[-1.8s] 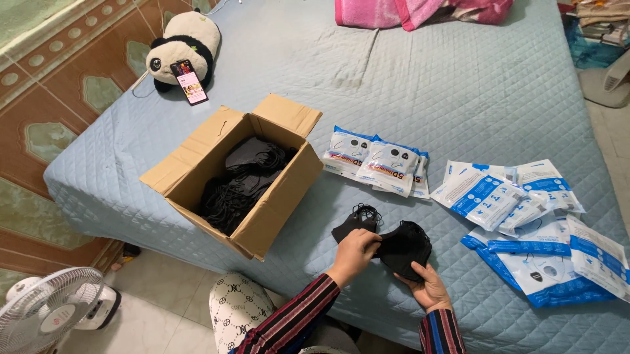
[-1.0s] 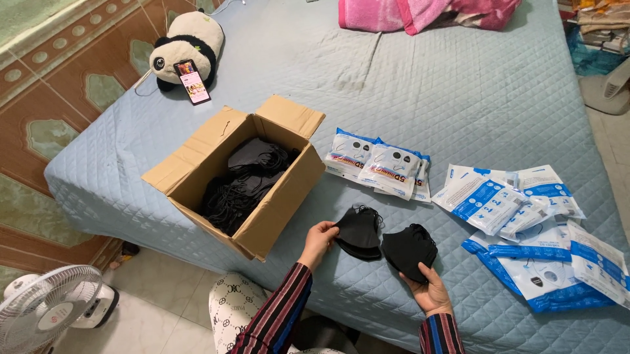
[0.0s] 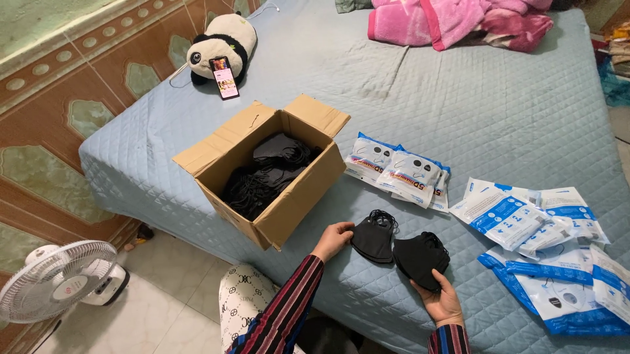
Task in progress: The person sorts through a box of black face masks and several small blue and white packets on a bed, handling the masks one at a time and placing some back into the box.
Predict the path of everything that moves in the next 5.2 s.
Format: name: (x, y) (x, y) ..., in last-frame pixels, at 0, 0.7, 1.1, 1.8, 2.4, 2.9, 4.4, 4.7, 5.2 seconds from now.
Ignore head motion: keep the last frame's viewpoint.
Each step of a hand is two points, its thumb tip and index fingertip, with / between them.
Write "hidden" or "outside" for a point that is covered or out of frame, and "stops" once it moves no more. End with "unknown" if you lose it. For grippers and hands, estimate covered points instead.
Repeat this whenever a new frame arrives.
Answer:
black face mask: hidden hidden hidden hidden (411, 256) (374, 235) (370, 238) (370, 238) hidden
black face mask: hidden hidden hidden hidden hidden hidden hidden (410, 273) (394, 265)
left hand: (350, 235)/(354, 227) (351, 240)/(354, 236) (354, 242)/(358, 236) (380, 248)/(375, 234) (384, 252)/(386, 246) (352, 233)/(355, 230) (387, 257)/(391, 243) (385, 257)/(386, 251) (368, 240)/(372, 236)

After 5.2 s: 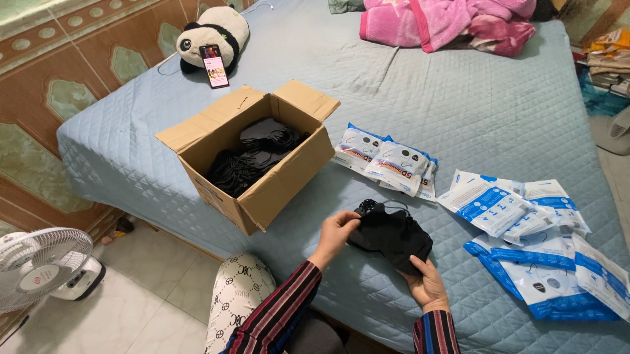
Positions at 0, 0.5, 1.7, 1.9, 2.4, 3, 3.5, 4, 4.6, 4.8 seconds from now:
black face mask: (382, 230) (358, 214) (366, 224) (366, 224) (366, 224) hidden hidden hidden hidden hidden
black face mask: hidden hidden hidden hidden (400, 236) (361, 214) (363, 225) (359, 218) stops
left hand: (356, 223)/(360, 219) (334, 213)/(337, 209) (358, 220)/(358, 215) (383, 233)/(375, 213) (373, 233)/(373, 228) (339, 215)/(339, 212) (344, 224)/(345, 218) (342, 219)/(342, 213) (380, 236)/(376, 224) (378, 240)/(376, 224)
right hand: (413, 258)/(410, 247) (420, 259)/(419, 248) (414, 259)/(411, 248) (413, 259)/(411, 247) (414, 258)/(411, 248) (433, 251)/(421, 243) (422, 255)/(414, 246) (418, 255)/(414, 245) stops

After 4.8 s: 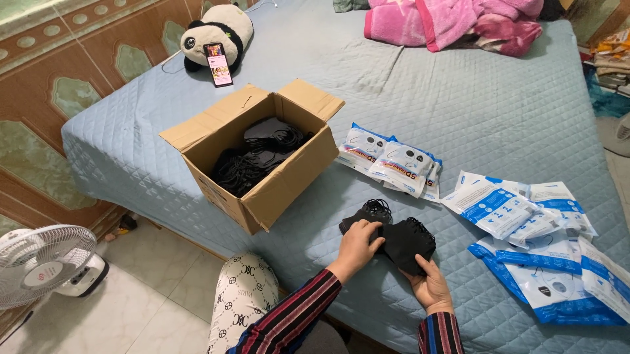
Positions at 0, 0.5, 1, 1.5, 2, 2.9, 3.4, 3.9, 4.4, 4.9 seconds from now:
black face mask: hidden hidden hidden (402, 237) (365, 203) (368, 227) (365, 219) (365, 219) hidden hidden
black face mask: hidden hidden hidden hidden hidden hidden hidden (412, 234) (372, 199) (366, 217)
left hand: (381, 241)/(380, 225) (385, 244)/(383, 227) (385, 246)/(382, 222) (376, 233)/(378, 230) (343, 208)/(342, 203) (348, 225)/(343, 212) (387, 237)/(383, 218) (379, 232)/(381, 226) (343, 206)/(343, 200) (339, 216)/(342, 212)
right hand: (420, 257)/(415, 245) (418, 258)/(413, 246) (416, 258)/(412, 246) (416, 257)/(411, 246) (420, 257)/(415, 246) (423, 257)/(419, 248) (418, 258)/(414, 246) (419, 258)/(415, 248) (432, 252)/(420, 245) (435, 253)/(422, 245)

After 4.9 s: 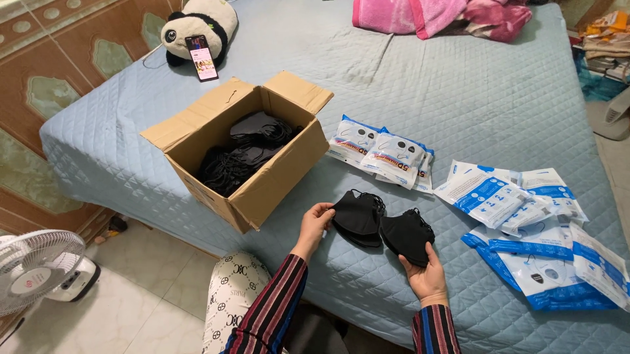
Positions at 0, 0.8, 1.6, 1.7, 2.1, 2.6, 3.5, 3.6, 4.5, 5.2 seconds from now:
black face mask: (356, 213) (357, 222) (358, 221) (359, 221) (365, 223) (365, 223) (365, 223) (365, 223) hidden hidden
black face mask: hidden hidden hidden hidden hidden hidden (363, 199) (363, 204) (363, 218) (367, 216)
left hand: (332, 211)/(334, 207) (336, 218)/(337, 212) (337, 218)/(338, 210) (338, 217)/(338, 210) (335, 210)/(336, 208) (380, 226)/(377, 211) (334, 199)/(333, 195) (335, 204)/(335, 200) (338, 215)/(337, 207) (378, 221)/(375, 205)
right hand: (429, 244)/(415, 236) (425, 244)/(413, 238) (420, 245)/(410, 238) stops

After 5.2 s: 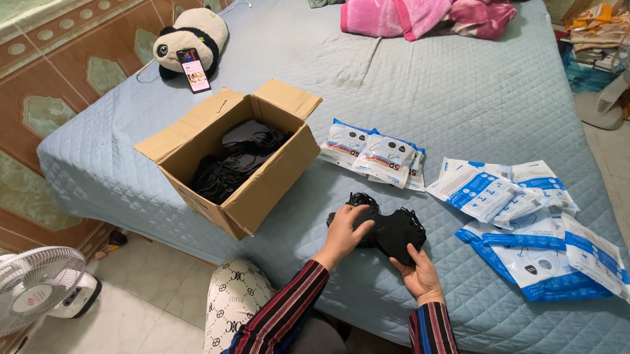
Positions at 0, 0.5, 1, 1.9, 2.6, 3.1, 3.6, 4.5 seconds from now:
black face mask: hidden (397, 230) (384, 224) (351, 213) (353, 219) stops
left hand: (371, 224)/(367, 208) (374, 229)/(376, 223) (355, 219)/(360, 211) (329, 215)/(330, 209) (331, 219)/(333, 210) (358, 248)/(350, 204) (362, 247)/(343, 204) (376, 234)/(374, 222)

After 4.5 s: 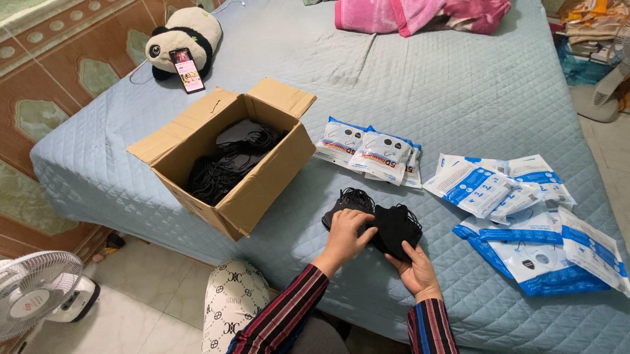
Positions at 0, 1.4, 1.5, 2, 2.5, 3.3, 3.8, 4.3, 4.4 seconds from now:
black face mask: (393, 227) (350, 217) (350, 218) (350, 218) (348, 222) (348, 222) hidden hidden hidden
black face mask: hidden hidden hidden hidden hidden (353, 204) (349, 216) stops
left hand: (373, 231)/(372, 220) (329, 219)/(328, 212) (328, 219)/(326, 210) (333, 219)/(327, 208) (372, 230)/(364, 209) (334, 211)/(334, 206) (328, 218)/(328, 212) (330, 219)/(322, 205) (329, 216)/(322, 204)

